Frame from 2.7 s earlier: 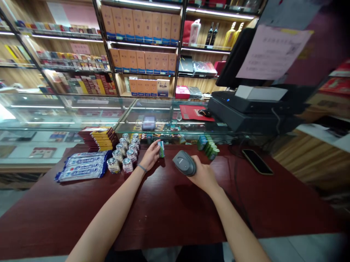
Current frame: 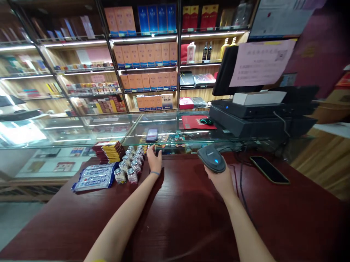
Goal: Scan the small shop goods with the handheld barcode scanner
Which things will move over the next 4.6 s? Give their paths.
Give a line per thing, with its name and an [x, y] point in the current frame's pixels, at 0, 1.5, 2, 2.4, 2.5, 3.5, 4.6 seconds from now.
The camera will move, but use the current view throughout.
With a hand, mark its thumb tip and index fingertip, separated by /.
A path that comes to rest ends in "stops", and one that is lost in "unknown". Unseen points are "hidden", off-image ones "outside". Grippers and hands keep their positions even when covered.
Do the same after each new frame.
grey handheld barcode scanner: [212, 159] [182, 175] [184, 172] [186, 170] [186, 170] [237, 155] [223, 156]
blue-green gum pack: hidden [157, 160] [158, 160] [160, 161] [161, 161] [207, 157] hidden
left hand: [160, 151]/[156, 145] [156, 157]/[158, 157] [158, 158]/[159, 157] [159, 158]/[159, 155] [161, 159]/[159, 154] [209, 161]/[205, 157] [190, 158]/[186, 151]
right hand: [204, 164]/[209, 160] [186, 183]/[186, 177] unknown

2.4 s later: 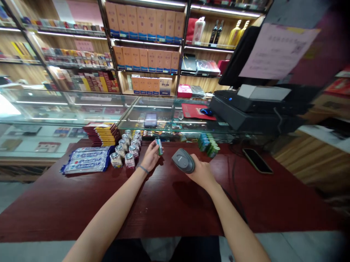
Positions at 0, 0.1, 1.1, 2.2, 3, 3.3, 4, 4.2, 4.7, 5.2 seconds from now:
grey handheld barcode scanner: [187, 158] [187, 157] [237, 146] [225, 146] [179, 163] [179, 166] [174, 177] [171, 180] [181, 168] [214, 149]
blue-green gum pack: [160, 147] [161, 147] [206, 147] hidden hidden hidden hidden hidden hidden hidden
small pink candy bottle with silver cap: [130, 160] [130, 160] [130, 160] [130, 160] [130, 160] [134, 161] [146, 162] [146, 162] [148, 164] [175, 147]
left hand: [159, 144]/[158, 141] [161, 145]/[159, 141] [207, 151]/[205, 146] [191, 147]/[187, 139] [125, 155]/[121, 148] [136, 162]/[133, 151] [143, 163]/[141, 149] [144, 163]/[145, 153] [148, 165]/[144, 151] [179, 151]/[175, 142]

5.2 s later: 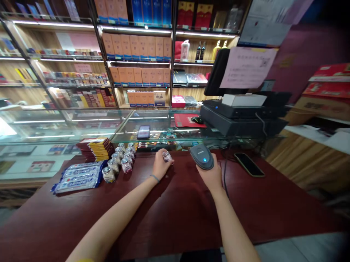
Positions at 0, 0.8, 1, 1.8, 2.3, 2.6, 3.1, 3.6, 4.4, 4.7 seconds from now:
grey handheld barcode scanner: [202, 156] [218, 154] [218, 154] [211, 155] [184, 163] [176, 170] [177, 171] [181, 168] [173, 179] [169, 183]
small pink candy bottle with silver cap: [167, 156] [188, 148] stops
small pink candy bottle with silver cap: [126, 165] [126, 165] [126, 165] [126, 165] [126, 164] [126, 164] [126, 163] [138, 164] [143, 167] [143, 167]
left hand: [171, 160]/[167, 152] [188, 151]/[188, 144] [185, 152]/[189, 143] [177, 153]/[177, 144] [130, 162]/[131, 157] [129, 163]/[127, 155] [130, 168]/[128, 157] [141, 166]/[131, 157] [140, 166]/[140, 155] [141, 166]/[138, 158]
right hand: [198, 162]/[204, 157] [210, 158]/[218, 155] [211, 158]/[219, 155] [203, 160]/[209, 156] [181, 170]/[185, 163] [175, 178]/[178, 169] [176, 178]/[179, 169] [178, 175]/[182, 167] unknown

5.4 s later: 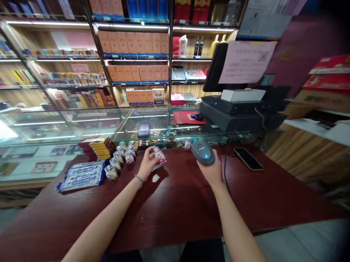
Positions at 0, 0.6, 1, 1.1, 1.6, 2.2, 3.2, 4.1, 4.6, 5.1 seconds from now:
grey handheld barcode scanner: [203, 152] [222, 148] [222, 148] [222, 148] [217, 148] [195, 153] [177, 168] [168, 179] [173, 173] [193, 155]
small pink candy bottle with silver cap: [159, 156] [189, 148] [190, 147] [190, 147] [190, 148] [190, 148] [190, 148] [190, 148] [190, 148] hidden
small pink candy bottle with silver cap: [130, 156] [130, 156] [130, 156] [130, 156] [130, 156] hidden [133, 158] [146, 161] [143, 161] [157, 157]
left hand: [162, 157]/[155, 149] [189, 153]/[190, 145] [190, 151]/[191, 143] [190, 151]/[192, 143] [184, 148]/[180, 139] [139, 155]/[133, 148] [137, 160]/[132, 153] [142, 161]/[143, 152] [143, 162]/[140, 152] [159, 157]/[153, 148]
right hand: [198, 158]/[204, 153] [214, 153]/[221, 152] [214, 153]/[221, 152] [214, 153]/[221, 152] [209, 154]/[216, 152] [188, 161]/[193, 159] [176, 174]/[178, 166] [176, 183]/[170, 173] [178, 179]/[174, 168] [191, 162]/[196, 155]

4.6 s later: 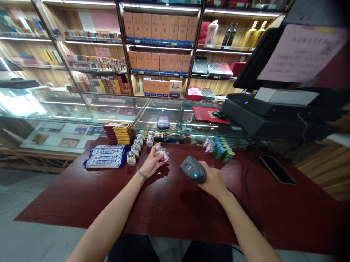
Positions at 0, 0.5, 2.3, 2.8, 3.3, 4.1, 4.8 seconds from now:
grey handheld barcode scanner: [193, 170] [219, 155] [246, 152] [218, 158] [192, 163] [198, 162] [190, 171]
small pink candy bottle with silver cap: [162, 153] [177, 151] [213, 152] stops
small yellow candy bottle with silver cap: [131, 158] [131, 158] [131, 158] [131, 158] [129, 157] [150, 154] [168, 149]
left hand: [163, 153]/[159, 143] [180, 152]/[174, 141] [205, 154]/[199, 140] [163, 153]/[156, 142] [133, 159]/[123, 149] [150, 156]/[144, 143] [170, 152]/[167, 139]
right hand: [198, 177]/[196, 166] [215, 162]/[222, 156] [235, 157]/[241, 154] unknown

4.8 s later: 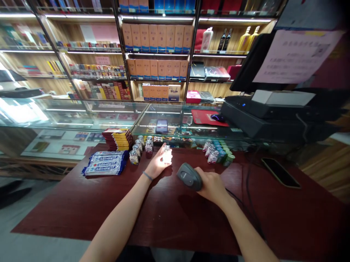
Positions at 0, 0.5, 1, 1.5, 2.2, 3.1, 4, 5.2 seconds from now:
grey handheld barcode scanner: [190, 176] [205, 166] [237, 159] [241, 158] [241, 157] [215, 161] [207, 167] [196, 173]
small yellow candy bottle with silver cap: [167, 154] [170, 152] [189, 148] [199, 145] [200, 146] hidden [199, 147] [199, 147]
small yellow candy bottle with silver cap: [133, 157] [133, 157] [133, 157] [133, 157] [133, 157] hidden [139, 153] [159, 161]
left hand: [169, 157]/[166, 144] [169, 153]/[165, 142] [192, 150]/[186, 143] [200, 148]/[200, 142] [201, 148]/[200, 143] [146, 150]/[139, 144] [144, 157]/[140, 148] [159, 158]/[156, 150]
right hand: [198, 183]/[194, 174] [205, 173]/[208, 162] [226, 162]/[236, 160] [230, 161]/[240, 158] [231, 160]/[241, 159] [208, 167]/[217, 160] [201, 172]/[209, 162] [200, 180]/[199, 168]

